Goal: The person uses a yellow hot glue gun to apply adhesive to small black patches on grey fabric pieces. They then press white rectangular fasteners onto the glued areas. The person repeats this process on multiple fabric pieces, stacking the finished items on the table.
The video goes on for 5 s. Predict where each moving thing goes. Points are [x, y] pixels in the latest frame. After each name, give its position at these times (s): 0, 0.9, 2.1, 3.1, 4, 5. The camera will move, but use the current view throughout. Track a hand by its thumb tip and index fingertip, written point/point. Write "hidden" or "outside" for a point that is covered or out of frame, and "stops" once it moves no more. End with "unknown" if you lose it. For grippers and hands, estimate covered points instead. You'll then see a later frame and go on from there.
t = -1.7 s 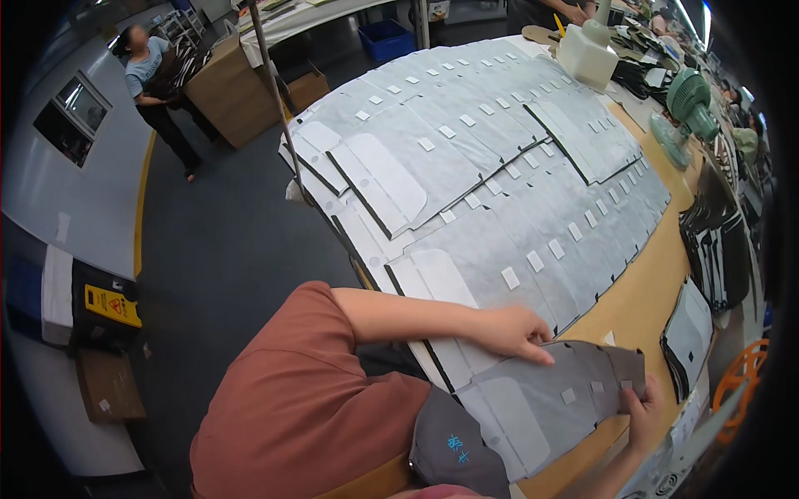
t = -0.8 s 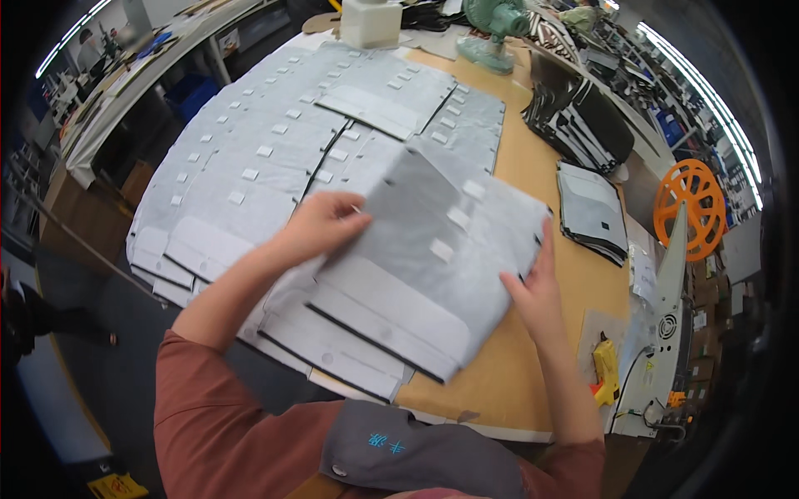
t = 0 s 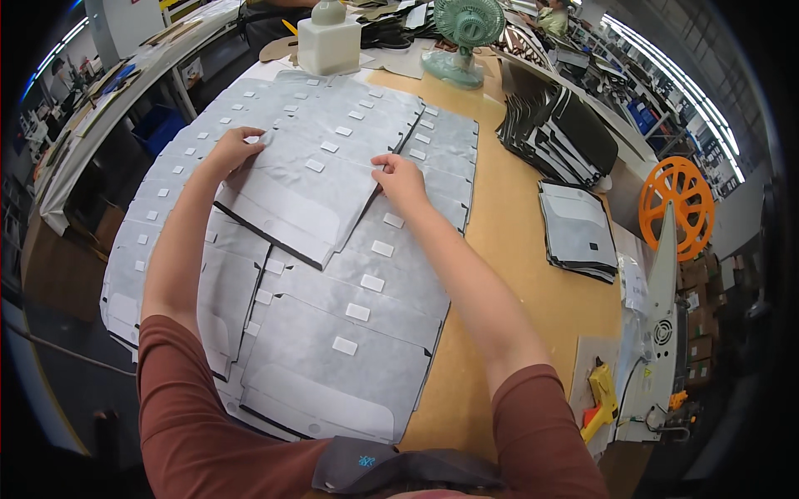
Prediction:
left hand: [263, 149]/[263, 137] [378, 344]/[377, 340] [411, 487]/[420, 482] [335, 449]/[351, 428] [431, 426]/[439, 430] [415, 391]/[428, 393]
right hand: [374, 177]/[373, 167] [463, 434]/[464, 422] [430, 461]/[386, 460] [479, 491]/[486, 482] [583, 288]/[589, 270] [596, 202]/[593, 192]

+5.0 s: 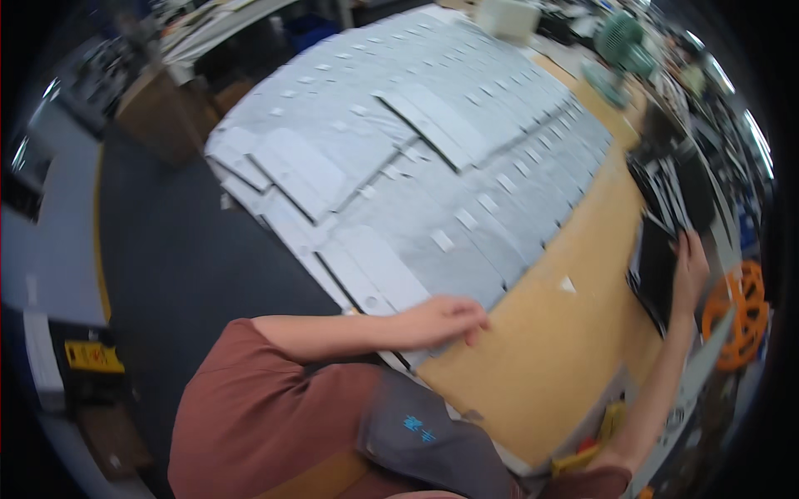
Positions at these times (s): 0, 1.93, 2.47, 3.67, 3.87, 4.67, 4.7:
grey fabric panel with black patch: [664, 243] [553, 293] stops
grey fabric panel with black patch: hidden [677, 253] [530, 358] [544, 358] stops
left hand: [477, 313]/[482, 326] [477, 266]/[488, 243] [467, 313]/[469, 291] [455, 277]/[470, 265] [451, 281]/[465, 273] [455, 284]/[465, 284] [455, 285]/[465, 284]
right hand: [681, 236]/[682, 229] [726, 244]/[715, 235] [549, 431]/[568, 411] [635, 284]/[653, 273] [622, 257]/[646, 250] [631, 259]/[638, 255] [633, 258]/[638, 256]

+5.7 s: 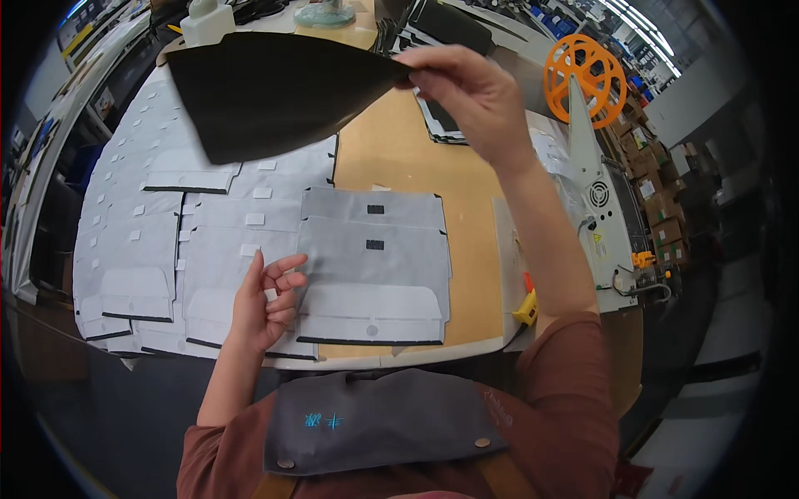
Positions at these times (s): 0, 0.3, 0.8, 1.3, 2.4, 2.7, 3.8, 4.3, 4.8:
grey fabric panel with black patch: [375, 207] [375, 207] [375, 207] [375, 207] [375, 204] [374, 204] [389, 181] [388, 189] [388, 189]
grey fabric panel with black patch: [375, 279] [375, 279] [375, 279] [375, 279] [376, 238] [374, 237] [388, 215] stops
grey fabric panel with black patch: [275, 94] [344, 334] [377, 317] [372, 317] [391, 297] stops
yellow hot glue gun: [528, 303] [528, 303] [528, 303] [528, 303] [528, 303] [528, 303] [528, 303] [571, 284] [567, 277]
left hand: [257, 251]/[300, 259] [244, 287]/[296, 283] [298, 310]/[297, 288] [291, 317]/[289, 282] [324, 226]/[312, 209] [321, 228]/[311, 206] [317, 204]/[313, 184] [325, 242]/[318, 247] [482, 314]/[498, 298]
right hand: [416, 82]/[403, 66] [434, 257]/[423, 250] [446, 288]/[457, 259] [433, 289]/[448, 248] [422, 226]/[429, 220] [420, 227]/[427, 214] [446, 230]/[461, 190] [525, 285]/[544, 292] [529, 282]/[531, 276]

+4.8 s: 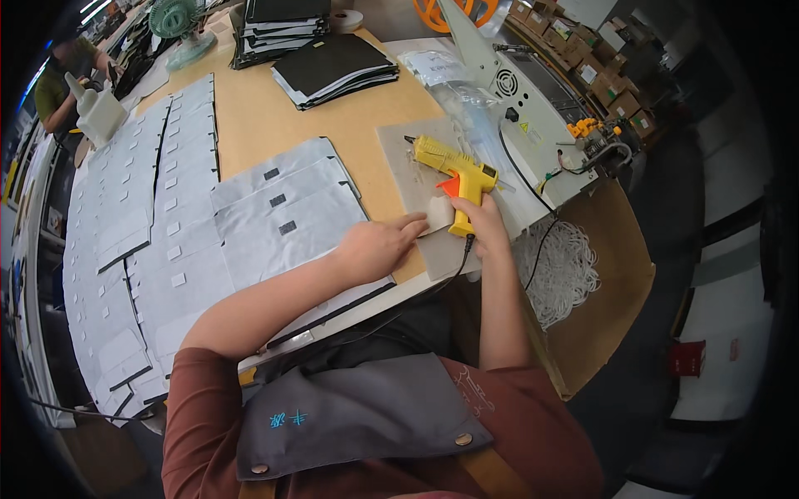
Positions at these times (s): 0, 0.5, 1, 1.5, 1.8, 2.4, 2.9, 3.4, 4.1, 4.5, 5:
yellow hot glue gun: [462, 172] [539, 137] [585, 133] [366, 220] [364, 225] [368, 228] [370, 226] [366, 226] [381, 224] stops
left hand: [406, 251]/[418, 229] [418, 236]/[429, 212] [353, 264]/[356, 247] [280, 285]/[286, 270] [282, 288]/[282, 273] stops
right hand: [453, 199]/[458, 192] [516, 184]/[530, 164] [577, 198]/[551, 136] [366, 267]/[358, 232] [369, 267]/[358, 235] [375, 270]/[363, 237] [376, 265]/[367, 235] [371, 263]/[364, 235] [386, 262]/[378, 235] [382, 268]/[373, 242] [387, 270]/[377, 242]

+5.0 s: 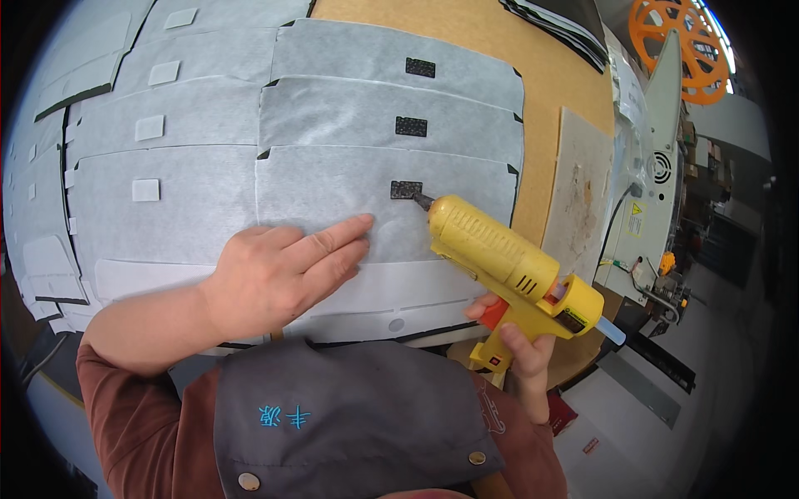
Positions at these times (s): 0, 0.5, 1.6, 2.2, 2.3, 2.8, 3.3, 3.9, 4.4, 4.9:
yellow hot glue gun: [518, 273] [517, 274] [519, 269] [522, 270] [519, 275] [512, 261] [516, 273] [504, 274] [517, 264] [596, 249]
right hand: [499, 330]/[501, 277] [499, 331]/[501, 277] [505, 323]/[502, 272] [503, 324]/[504, 274] [502, 328]/[503, 278] [494, 323]/[496, 265] [499, 326]/[500, 271] [489, 333]/[491, 278] [499, 320]/[502, 268] [600, 273]/[583, 245]

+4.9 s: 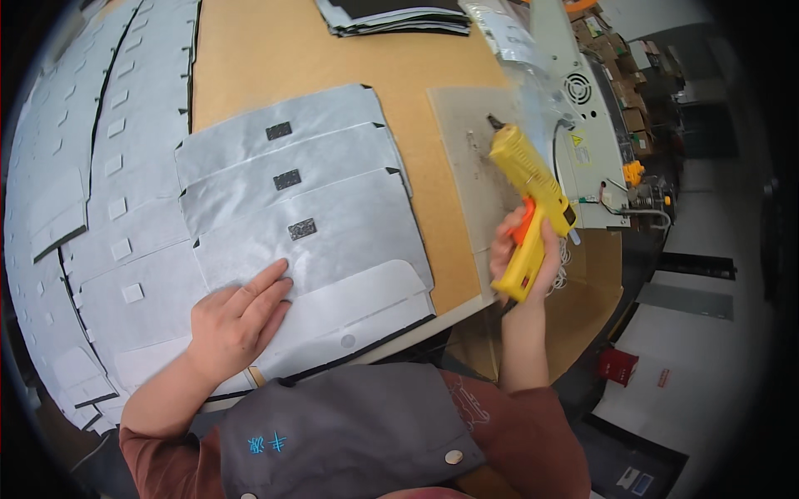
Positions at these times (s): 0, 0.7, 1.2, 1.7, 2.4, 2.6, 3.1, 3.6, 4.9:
yellow hot glue gun: [534, 200] [522, 185] [524, 196] stops
white rectangular fastener: hidden hidden hidden [316, 332] [317, 304] [326, 311] [301, 225] [305, 225] [297, 228]
small bunch of white fasteners: hidden [262, 332] [301, 351] [286, 313] [288, 325] [282, 336] hidden hidden hidden
left hand: [277, 306]/[283, 285] [276, 359]/[272, 262] [318, 375]/[304, 262] [299, 331]/[306, 273] [318, 320]/[321, 314] [320, 328]/[319, 328] [273, 253]/[264, 251] [281, 256]/[295, 233] [275, 261]/[294, 233]
right hand: [546, 220]/[517, 202] [534, 215]/[534, 231] [324, 340]/[310, 331] [337, 335]/[339, 329] [338, 316]/[335, 296] [346, 303]/[347, 295] [318, 228]/[331, 229] [322, 225]/[335, 227] [341, 251]/[308, 223]

